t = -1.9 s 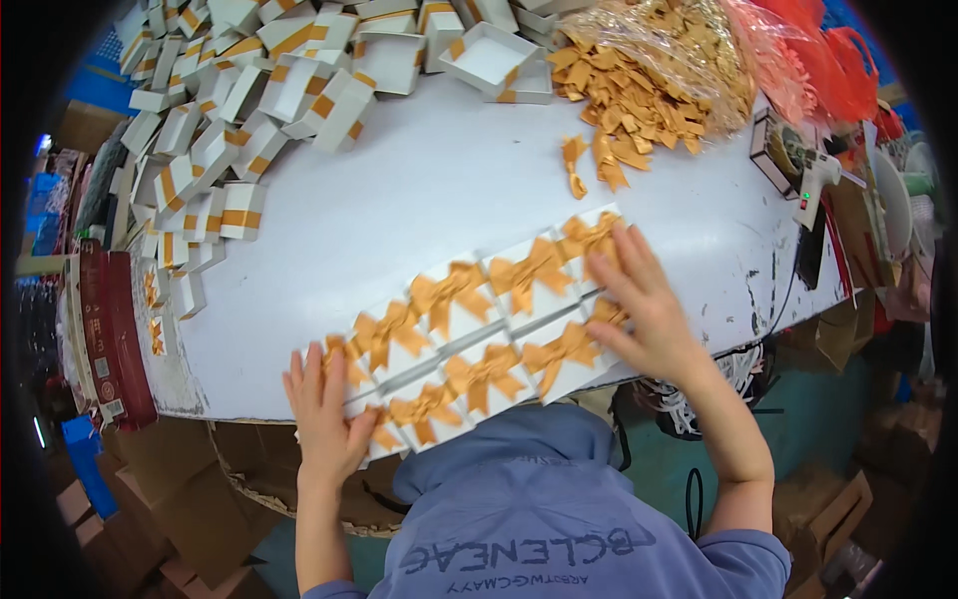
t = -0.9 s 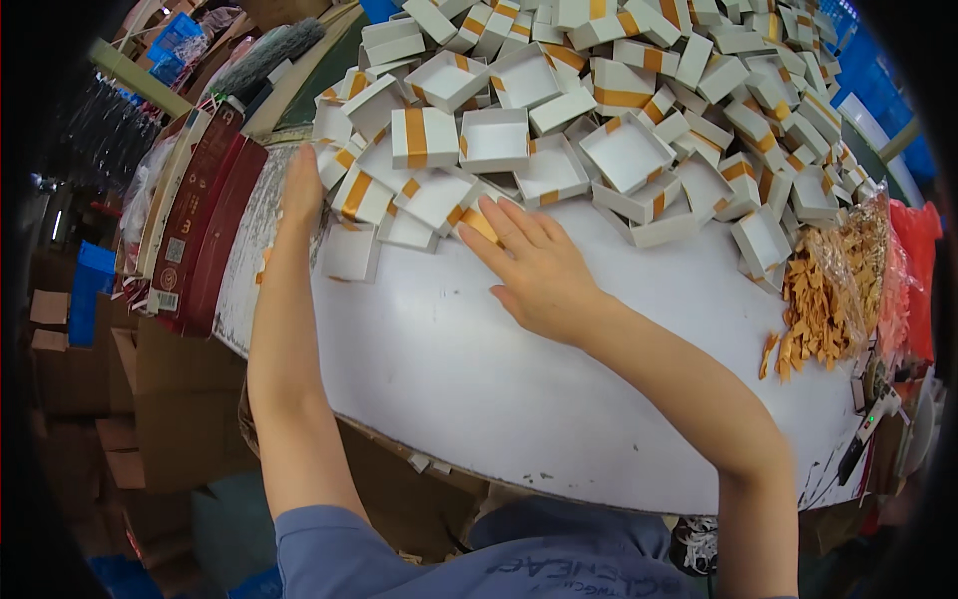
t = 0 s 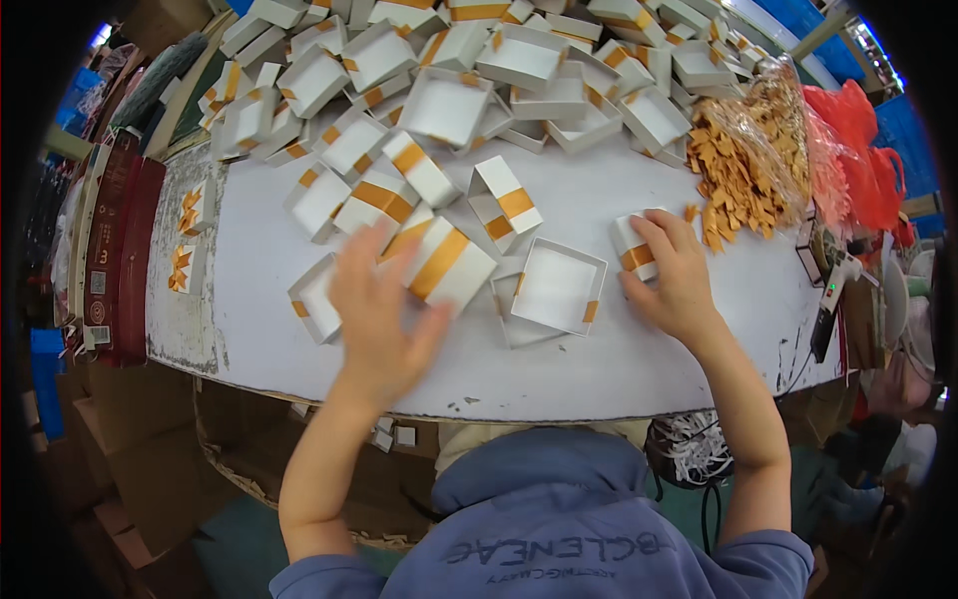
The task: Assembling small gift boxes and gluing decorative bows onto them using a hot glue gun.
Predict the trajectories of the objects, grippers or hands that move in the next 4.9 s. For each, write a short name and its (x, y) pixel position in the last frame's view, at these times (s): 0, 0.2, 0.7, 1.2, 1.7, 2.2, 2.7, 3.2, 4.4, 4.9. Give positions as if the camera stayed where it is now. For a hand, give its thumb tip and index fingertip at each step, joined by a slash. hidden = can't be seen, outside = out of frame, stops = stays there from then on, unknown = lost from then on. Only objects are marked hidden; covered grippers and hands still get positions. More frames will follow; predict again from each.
white box lid with gold stripe: (317, 297) (317, 297) (317, 297) (317, 297) (317, 297) (317, 297) (317, 297) (319, 308) (399, 370) (399, 370)
white box lid with gold stripe: (446, 265) (437, 251) (393, 248) (393, 248) (393, 248) (393, 248) (488, 364) stops
white box lid with gold stripe: (518, 310) (518, 310) (533, 295) (502, 313) (491, 265) (562, 346) stops
white box lid with gold stripe: (560, 285) (559, 284) (625, 298) (625, 298) (622, 302) (629, 355) stops
white box lid with gold stripe: (636, 247) (671, 247) (671, 247) (680, 265) (704, 304) (681, 340) stops
white box lid with gold stripe: (504, 202) (504, 202) (504, 202) (504, 202) (504, 202) (504, 202) (705, 255) (723, 360) stops
white box lid with gold stripe: (374, 207) (374, 207) (374, 207) (374, 207) (374, 207) (374, 207) (374, 207) (374, 207) (374, 207) (307, 173)
white box lid with gold stripe: hidden hidden hidden hidden hidden hidden (368, 229) (368, 229) (371, 222) (380, 257)
white box lid with gold stripe: (419, 168) (419, 168) (419, 168) (419, 168) (419, 168) (419, 168) (419, 168) (419, 168) (390, 157) (662, 198)
left hand: (436, 294)/(413, 237) (481, 325)/(465, 283) (521, 349)/(513, 324) (490, 388)/(471, 356) (556, 348)/(613, 262) (510, 333)/(477, 258) (473, 406)/(474, 316) (312, 339)/(304, 314) (387, 271)/(364, 232) (332, 217)/(319, 180)
right hand: (630, 284)/(628, 230) (614, 331)/(589, 293) (656, 322)/(663, 309) (676, 286)/(695, 237) (709, 323)/(714, 273) (690, 278)/(709, 295) (732, 256)/(733, 239) (670, 234)/(668, 198) (415, 193)/(410, 136) (693, 203)/(690, 177)

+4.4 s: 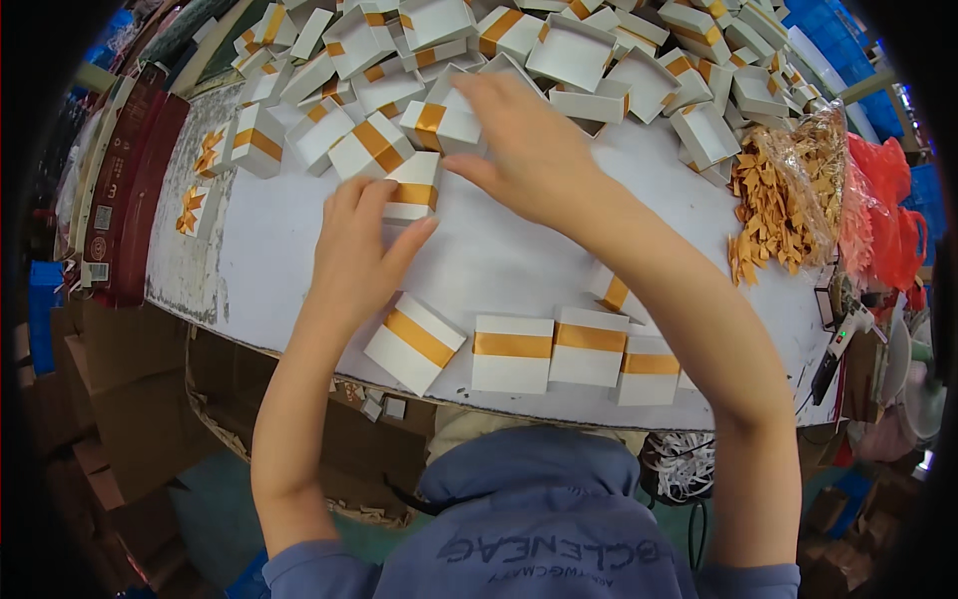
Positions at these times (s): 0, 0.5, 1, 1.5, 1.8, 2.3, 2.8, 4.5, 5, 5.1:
white box lid with gold stripe: (371, 150) (351, 126) (328, 209) (311, 263) (325, 259) (347, 252) (369, 246) (412, 209) (469, 248) (469, 248)
white box lid with gold stripe: (410, 187) (416, 224) (416, 224) (423, 231) (435, 233) (401, 241) (475, 249) stops
white box lid with gold stripe: (617, 289) (617, 289) (546, 229) (510, 237) stops
white box lid with gold stripe: hidden (429, 148) (429, 148) (476, 113) (623, 226) (593, 231) (686, 267) stops
white box lid with gold stripe: hidden hidden hidden hidden hidden hidden (645, 236) (726, 279) stops
white box lid with gold stripe: (442, 123) (700, 216) (707, 219) (707, 219) (707, 219) (707, 219) hidden (715, 271) (766, 284) (766, 284)
left hand: (417, 241)/(399, 196) (366, 177)/(358, 136) (321, 241)/(319, 195) (433, 265)/(408, 195) (397, 261)/(453, 202) (400, 289)/(404, 198) (374, 251)/(366, 194) (400, 221)/(407, 174) (433, 373)/(408, 275) (437, 398)/(399, 306)
right hand: (462, 165)/(466, 105) (729, 226)/(730, 201) (594, 248)/(563, 194) (513, 134)/(501, 135) (663, 204)/(641, 212) (595, 269)/(610, 195) (658, 227)/(674, 186) (720, 269)/(726, 239) (728, 381)/(767, 340) (705, 401)/(748, 362)

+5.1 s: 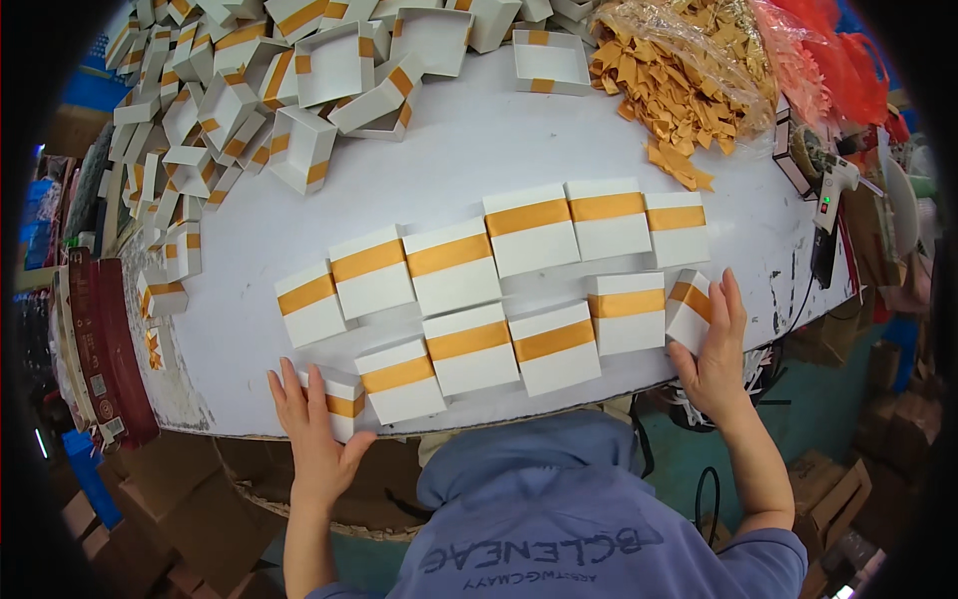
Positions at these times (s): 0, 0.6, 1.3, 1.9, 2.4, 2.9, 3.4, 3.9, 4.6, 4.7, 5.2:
white box lid with gold stripe: (338, 403) (324, 377) (386, 400) (381, 403) (409, 388) (390, 382) stops
white box lid with gold stripe: (470, 349) (470, 349) (470, 349) (486, 319) (539, 316) stops
white box lid with gold stripe: (555, 347) (555, 347) (555, 347) (603, 302) stops
white box lid with gold stripe: (689, 310) (666, 297) (717, 251) stops
white box lid with gold stripe: (310, 304) (310, 304) (310, 304) (310, 304) (310, 304) (359, 309) (365, 307) (357, 307) stops
white hot glue gun: (832, 180) (832, 180) (832, 180) (858, 216) (761, 243) (456, 320) (454, 317) (559, 272) (615, 268) (609, 280) (675, 253)
left hand: (376, 432)/(312, 368) (358, 400)/(293, 334) (373, 391)/(336, 333) (583, 362)/(605, 285) (464, 428)/(408, 351) (389, 345)/(321, 292) (390, 346)/(322, 294) (477, 395)/(439, 332) (536, 376)/(507, 314) (538, 376)/(507, 312) (586, 361)/(569, 292)
right hand: (674, 340)/(708, 283) (640, 357)/(655, 267) (782, 208)/(822, 191) (828, 226)/(837, 219) (743, 337)/(691, 279) (462, 384)/(469, 359) (468, 376)/(473, 353) (547, 336)/(545, 315) (607, 326)/(604, 303) (613, 337)/(604, 305) (673, 301)/(670, 276)

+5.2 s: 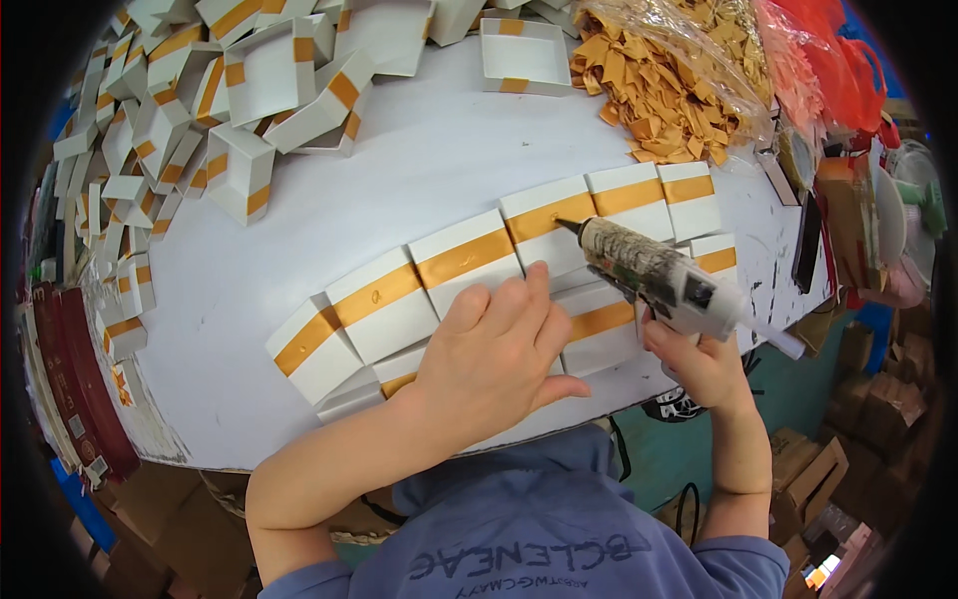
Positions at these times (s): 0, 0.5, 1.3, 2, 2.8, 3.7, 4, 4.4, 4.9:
white hot glue gun: (662, 279) (719, 265) (762, 310) (495, 469) (630, 389) (762, 363) (753, 331) (847, 214) (812, 177)
left hand: (563, 391)/(544, 322) (611, 369)/(609, 297) (602, 469)/(592, 428) (427, 472)/(401, 460) (527, 438)/(510, 419) (652, 387)/(647, 369) (668, 374)/(683, 343) (678, 414)/(685, 380) (510, 421)/(504, 399)
right hand: (657, 331)/(654, 300) (718, 307)/(700, 283) (779, 370)/(717, 373) (500, 502)/(503, 475) (605, 437)/(605, 423) (741, 400)/(727, 357) (739, 363)/(724, 342) (834, 210)/(815, 204) (670, 122)/(677, 100)

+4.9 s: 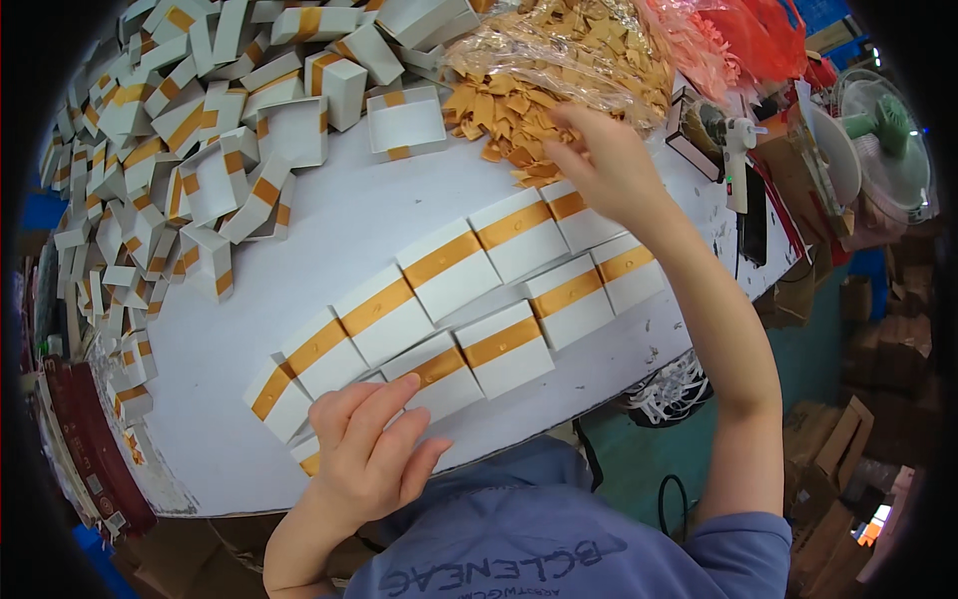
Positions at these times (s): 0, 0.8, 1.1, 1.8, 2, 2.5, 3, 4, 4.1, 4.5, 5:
gold ribbon bow: hidden (287, 217) (262, 302) (289, 384) (295, 377) (299, 381) (271, 390) stops
gold ribbon bow: hidden hidden (363, 161) (363, 161) (363, 161) (408, 136) (346, 151) (320, 348) (324, 344) (327, 343) (310, 349)
left hand: (439, 439)/(421, 417) (279, 244)/(251, 217) (239, 322)/(225, 310) (273, 412)/(265, 394) (281, 407)/(270, 385) (277, 416)/(281, 379) (333, 262)/(310, 254) (321, 370)/(311, 343) (324, 368)/(315, 339) (314, 380)/(323, 334) (331, 312)/(314, 282)
right hand: (556, 142)/(563, 119) (280, 233)/(301, 203) (242, 311)/(258, 303) (286, 373)/(298, 365) (293, 368)/(302, 361) (414, 120)/(421, 110) (366, 175)/(382, 187) (335, 321)/(342, 314) (343, 321)/(348, 314) (399, 203)/(411, 184) (466, 114)/(479, 117)

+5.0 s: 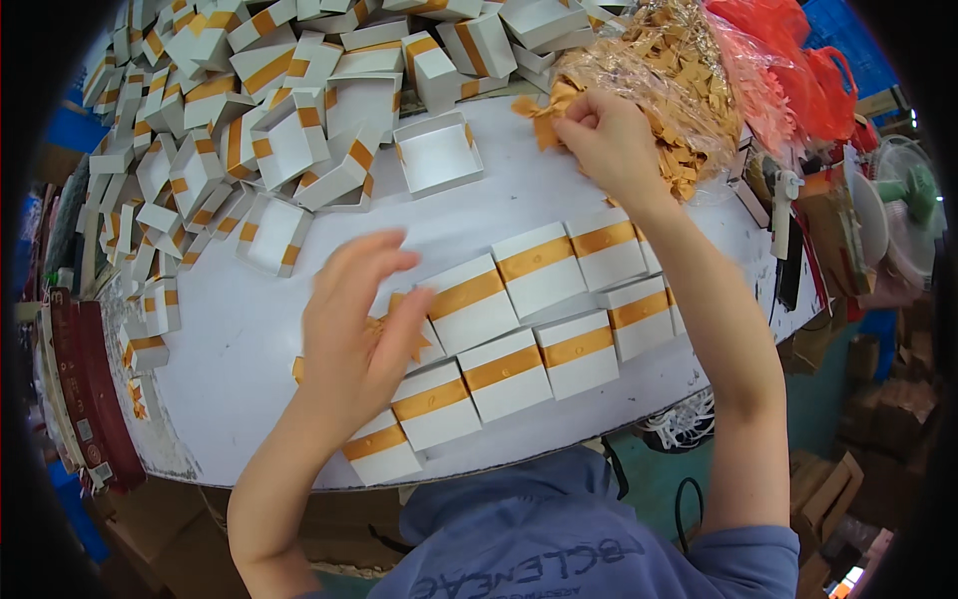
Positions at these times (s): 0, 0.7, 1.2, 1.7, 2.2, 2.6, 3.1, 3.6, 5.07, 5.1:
gold ribbon bow: (545, 114) (450, 305) (467, 294) (489, 292) stops
gold ribbon bow: hidden hidden hidden (564, 123) (583, 136) (530, 195) (535, 254) (536, 255) hidden hidden
gold ribbon bow: hidden hidden hidden hidden (544, 160) (544, 160) (544, 160) (544, 160) (602, 234) (601, 233)
left hand: (415, 291)/(406, 257) (431, 307)/(436, 278) (439, 317)/(452, 283) (460, 290)/(477, 246) (507, 159)/(513, 135) (525, 203)/(500, 196) (512, 262)/(523, 238) (505, 286)/(524, 248) (578, 257)/(591, 229) (576, 257)/(591, 229)
right hand: (561, 123)/(570, 128) (471, 272)/(485, 273) (491, 260)/(503, 255) (586, 130)/(592, 124) (567, 150)/(572, 136) (561, 179)/(557, 197) (550, 236)/(565, 242) (546, 227)/(562, 224) (610, 225)/(621, 226) (610, 225)/(620, 226)

